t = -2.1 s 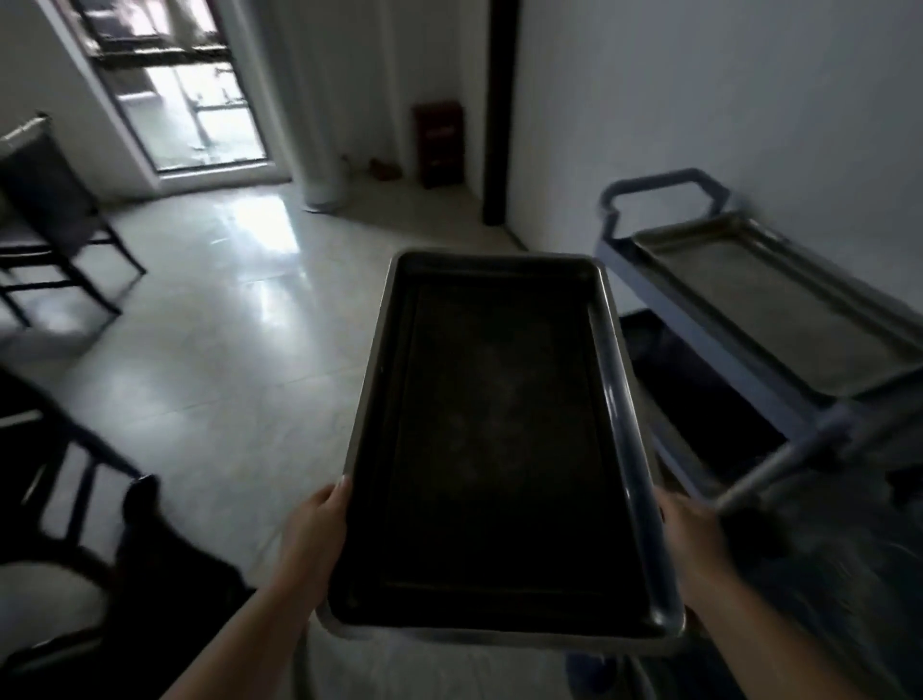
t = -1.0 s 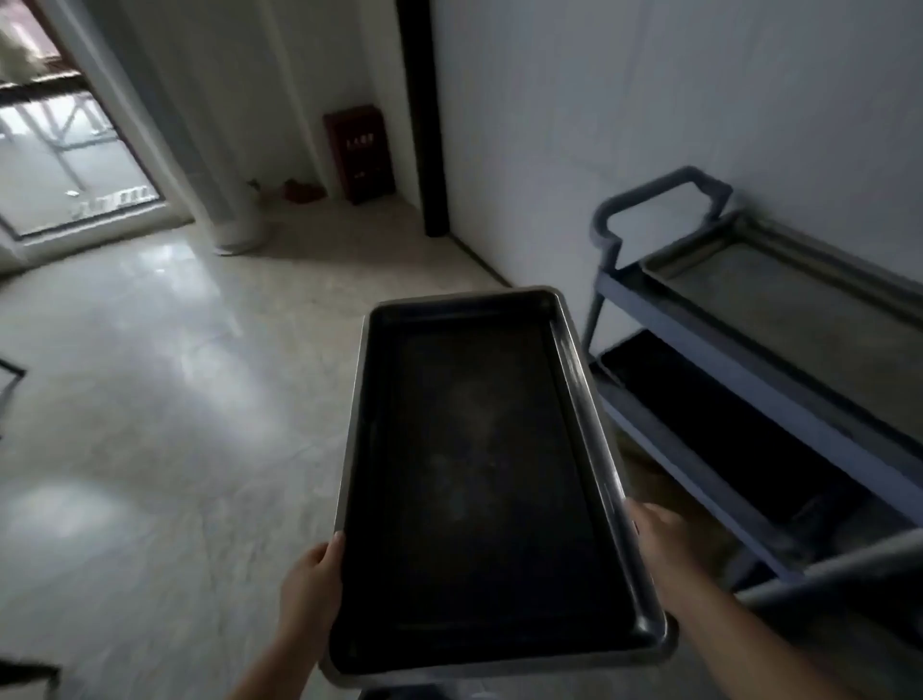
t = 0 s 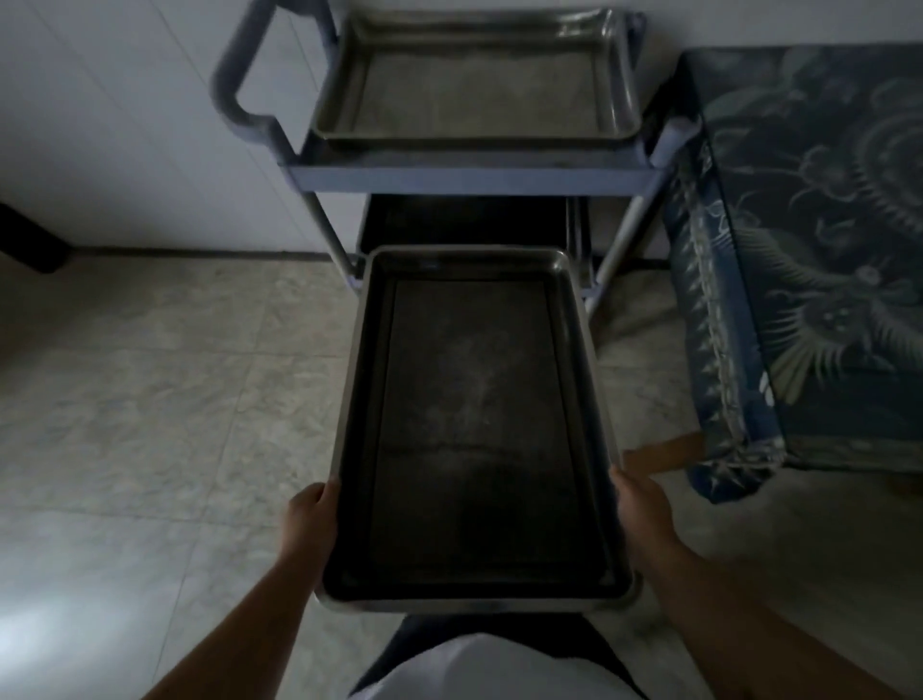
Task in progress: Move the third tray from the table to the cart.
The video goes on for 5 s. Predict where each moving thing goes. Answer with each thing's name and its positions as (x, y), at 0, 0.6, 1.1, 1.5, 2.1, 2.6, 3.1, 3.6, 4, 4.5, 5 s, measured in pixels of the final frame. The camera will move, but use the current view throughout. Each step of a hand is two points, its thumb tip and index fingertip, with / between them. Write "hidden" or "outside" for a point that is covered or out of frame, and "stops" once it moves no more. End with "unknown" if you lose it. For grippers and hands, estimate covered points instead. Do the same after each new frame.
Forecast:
rectangular steel tray: (473, 419) (487, 405) (469, 370) (465, 356) (461, 343) (459, 335) (462, 332) (466, 327) (473, 318) (468, 306) (472, 299)
left hand: (334, 481)/(340, 515) (377, 458)/(378, 486) (399, 410)/(400, 429) (405, 373)/(407, 389) (406, 351)/(408, 362) (410, 351)/(415, 357) (433, 359)/(441, 359) (467, 362)/(475, 365) (465, 344)/(470, 346) (475, 332)/(476, 332) (487, 325)/(486, 331)
right hand: (608, 465)/(598, 482) (590, 468)/(578, 480) (547, 407)/(547, 427) (532, 375)/(526, 385) (524, 352)/(522, 357) (533, 351)/(530, 357) (514, 366)/(512, 370) (517, 363)/(520, 364) (528, 366)/(535, 359) (534, 344)/(533, 345) (539, 329)/(538, 336)

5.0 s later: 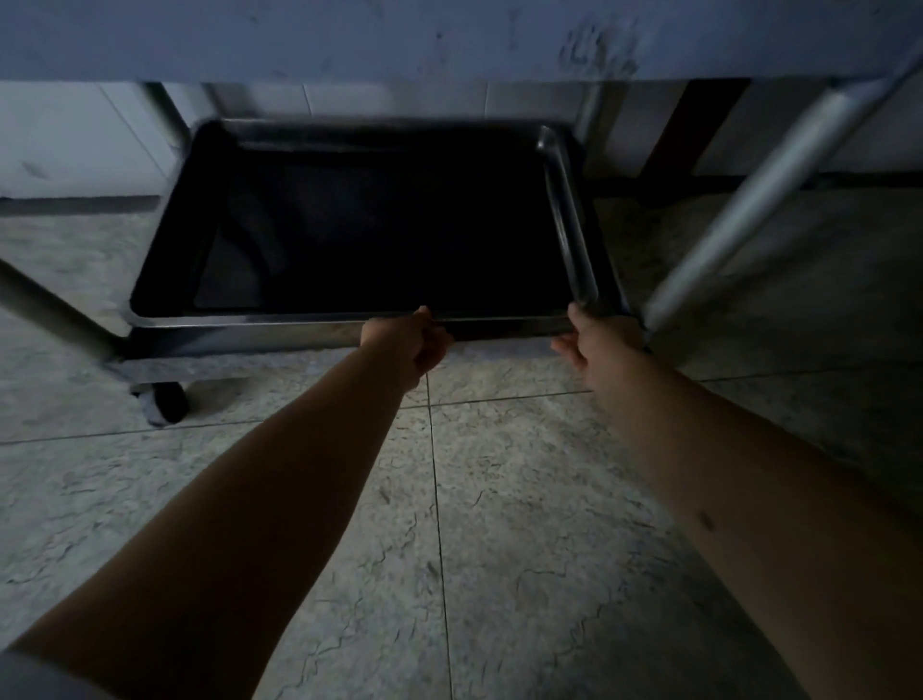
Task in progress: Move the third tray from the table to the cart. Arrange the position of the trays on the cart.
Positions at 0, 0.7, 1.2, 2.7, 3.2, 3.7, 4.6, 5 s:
rectangular steel tray: (378, 228) (354, 196) stops
left hand: (432, 308)/(430, 326) (414, 481)/(364, 363) unknown
right hand: (567, 306)/(569, 324) (469, 487)/(498, 366) unknown

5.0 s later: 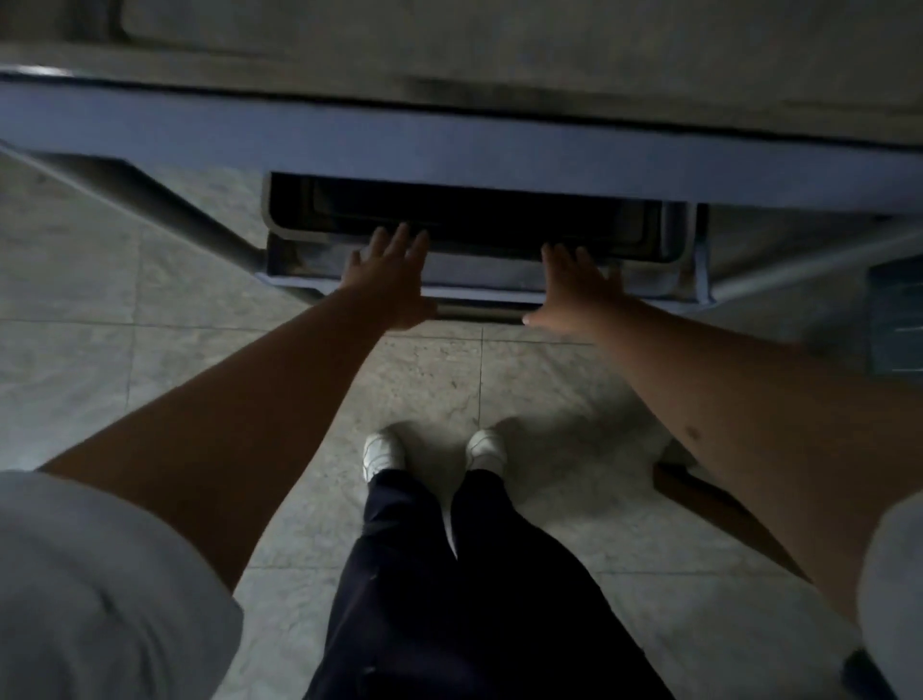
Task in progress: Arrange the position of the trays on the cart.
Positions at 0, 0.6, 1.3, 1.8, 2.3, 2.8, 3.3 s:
rectangular steel tray: (480, 309) (480, 309) (480, 309) (480, 309) (470, 253) (465, 271) (470, 274)
left hand: (434, 301)/(421, 228) (427, 328)/(413, 252) (424, 356)/(414, 284) (436, 379)/(430, 326) (450, 320)/(438, 283) (440, 340)/(433, 313) (456, 360)/(436, 319)
right hand: (524, 321)/(547, 243) (529, 338)/(549, 275) (515, 354)/(552, 295) (479, 383)/(501, 328) (505, 321)/(510, 294) (502, 335)/(507, 323) (487, 370)/(508, 320)

